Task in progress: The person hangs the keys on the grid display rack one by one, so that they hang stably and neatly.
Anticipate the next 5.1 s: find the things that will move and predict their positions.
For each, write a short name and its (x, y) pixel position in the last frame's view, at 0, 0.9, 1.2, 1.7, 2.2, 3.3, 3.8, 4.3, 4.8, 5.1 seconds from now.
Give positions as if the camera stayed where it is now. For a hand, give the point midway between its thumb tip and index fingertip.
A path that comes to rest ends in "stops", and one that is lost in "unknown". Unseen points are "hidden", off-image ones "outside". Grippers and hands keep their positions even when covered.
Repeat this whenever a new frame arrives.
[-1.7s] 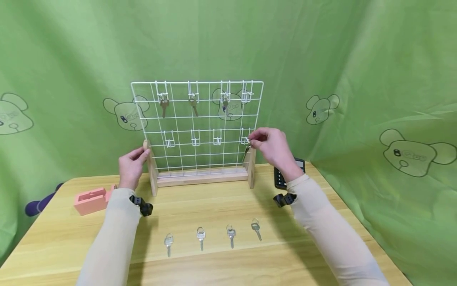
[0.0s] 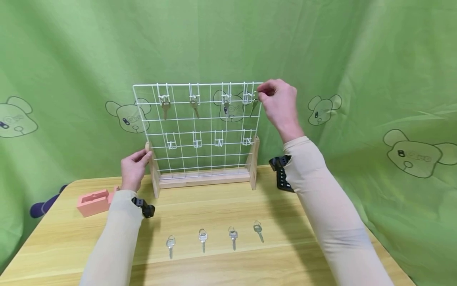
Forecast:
right hand: (270, 93) (269, 99) (269, 110) (256, 146) (246, 167) (207, 204) (190, 221) (183, 232) (179, 238) (180, 241)

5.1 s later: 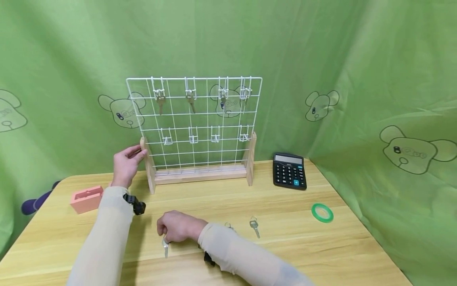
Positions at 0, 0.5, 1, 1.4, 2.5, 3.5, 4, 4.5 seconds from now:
silver key with ring: (166, 245) (166, 247) (165, 246) (167, 231) (171, 192) (165, 159) (166, 153) (167, 150)
right hand: (177, 238) (178, 237) (179, 236) (178, 223) (183, 185) (178, 150) (178, 144) (179, 145)

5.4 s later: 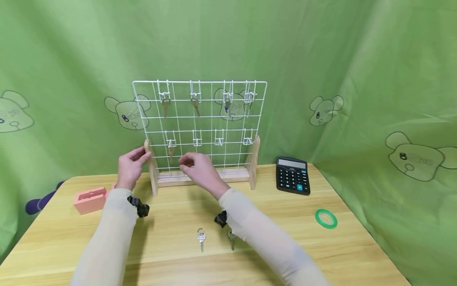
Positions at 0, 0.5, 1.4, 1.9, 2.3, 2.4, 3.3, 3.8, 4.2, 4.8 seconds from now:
silver key with ring: (201, 239) (201, 239) (201, 239) (201, 239) (201, 239) (201, 239) (201, 242) (202, 238) (204, 228) (205, 217)
right hand: (191, 165) (198, 182) (215, 204) (214, 217) (211, 225) (210, 228) (213, 231) (214, 225) (215, 218) (216, 207)

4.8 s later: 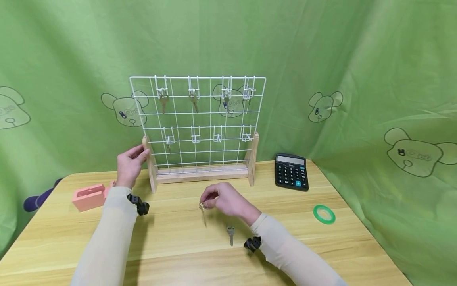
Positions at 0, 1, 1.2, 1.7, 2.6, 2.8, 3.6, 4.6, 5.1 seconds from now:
silver key with ring: (204, 214) (201, 182) (200, 176) (197, 163) (196, 148) stops
right hand: (215, 203) (213, 173) (212, 167) (209, 154) (209, 142) (210, 142) (213, 146) (224, 171) (233, 187)

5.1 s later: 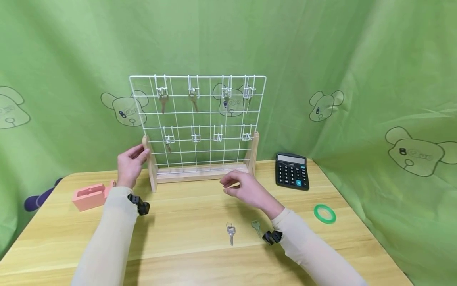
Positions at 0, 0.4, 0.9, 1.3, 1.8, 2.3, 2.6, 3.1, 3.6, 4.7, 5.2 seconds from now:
silver key with ring: (231, 233) (231, 233) (231, 233) (231, 233) (231, 233) (231, 232) (232, 226) (231, 212) (229, 203) (224, 173) (220, 161)
right hand: (234, 186) (239, 205) (241, 217) (239, 221) (240, 224) (241, 219) (242, 215) (243, 202) (241, 193) (237, 165) (233, 152)

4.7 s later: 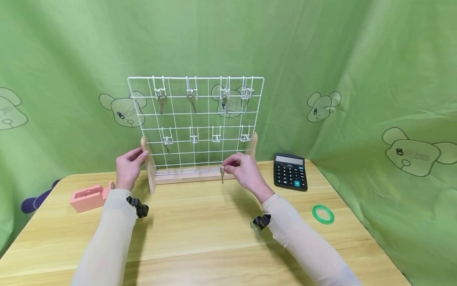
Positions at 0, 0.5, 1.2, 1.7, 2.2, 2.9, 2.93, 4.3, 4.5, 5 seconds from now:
silver key with ring: (222, 174) (218, 161) (218, 148) stops
right hand: (235, 166) (232, 153) (231, 141) (232, 142) (231, 143) (237, 154) (237, 155) (262, 211) (263, 215) (263, 218)

